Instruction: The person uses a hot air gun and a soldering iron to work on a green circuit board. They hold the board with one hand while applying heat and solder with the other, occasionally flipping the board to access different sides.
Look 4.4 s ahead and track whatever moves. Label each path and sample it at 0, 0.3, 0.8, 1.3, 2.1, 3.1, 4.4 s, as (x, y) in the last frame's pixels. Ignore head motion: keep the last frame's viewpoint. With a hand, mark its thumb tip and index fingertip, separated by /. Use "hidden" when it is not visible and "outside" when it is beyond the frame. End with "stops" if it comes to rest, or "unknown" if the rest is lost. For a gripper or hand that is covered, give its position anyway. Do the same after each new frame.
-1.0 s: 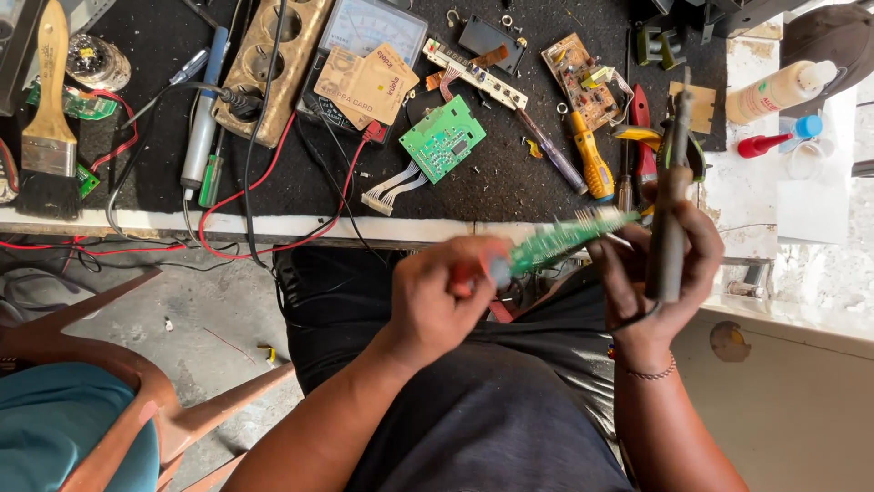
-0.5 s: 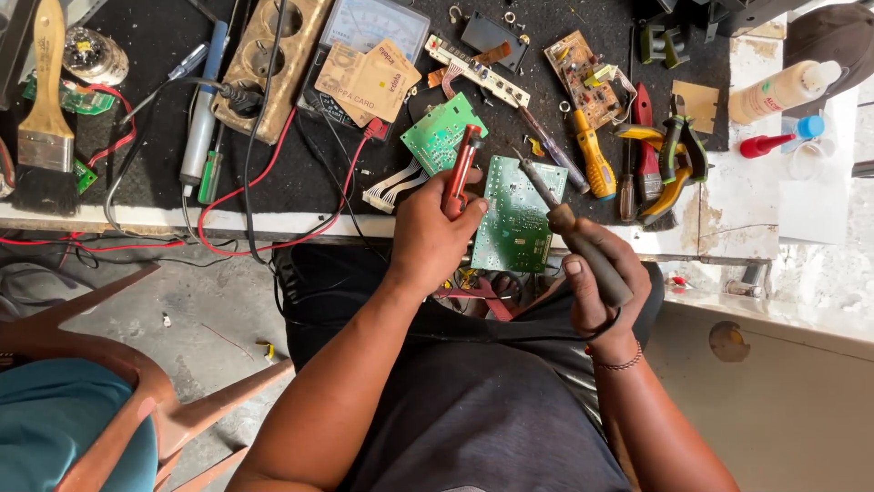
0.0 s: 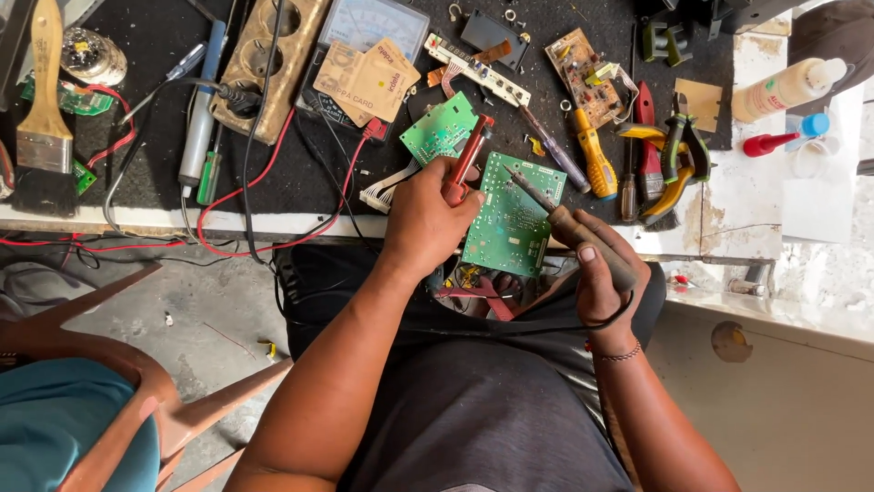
soldering iron with gray handle: (568, 227) (560, 226) (550, 232) stops
right hand: (584, 246)/(580, 214) (571, 242)/(573, 212) (553, 248)/(560, 218) (560, 247)/(564, 222) (548, 248)/(557, 220) (541, 254)/(553, 227) (545, 253)/(560, 223)

